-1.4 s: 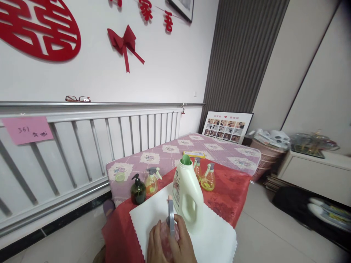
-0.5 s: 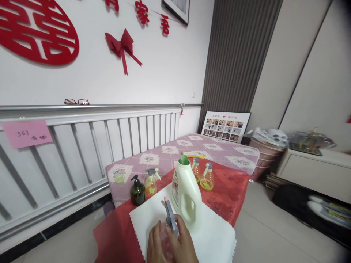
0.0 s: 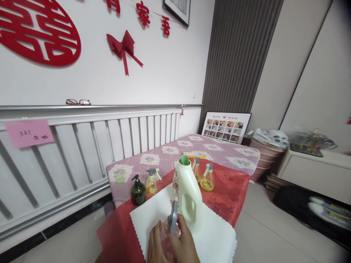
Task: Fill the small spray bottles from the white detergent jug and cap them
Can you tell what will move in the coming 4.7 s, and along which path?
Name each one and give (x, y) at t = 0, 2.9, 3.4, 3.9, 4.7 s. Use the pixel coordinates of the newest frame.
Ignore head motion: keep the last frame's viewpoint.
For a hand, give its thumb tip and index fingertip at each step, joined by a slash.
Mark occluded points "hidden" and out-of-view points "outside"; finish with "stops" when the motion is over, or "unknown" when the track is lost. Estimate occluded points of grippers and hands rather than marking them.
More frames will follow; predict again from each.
white detergent jug: (186, 194) (189, 199) (189, 196) (189, 194) (203, 194)
clear pink spray bottle: (167, 243) hidden hidden (172, 222) (173, 220)
grey and pink trigger spray head: (174, 216) hidden (143, 221) stops
right hand: (166, 221)/(168, 221) (194, 211)/(193, 203) (193, 210)/(193, 204) (193, 207)/(195, 204) (210, 189)/(212, 188)

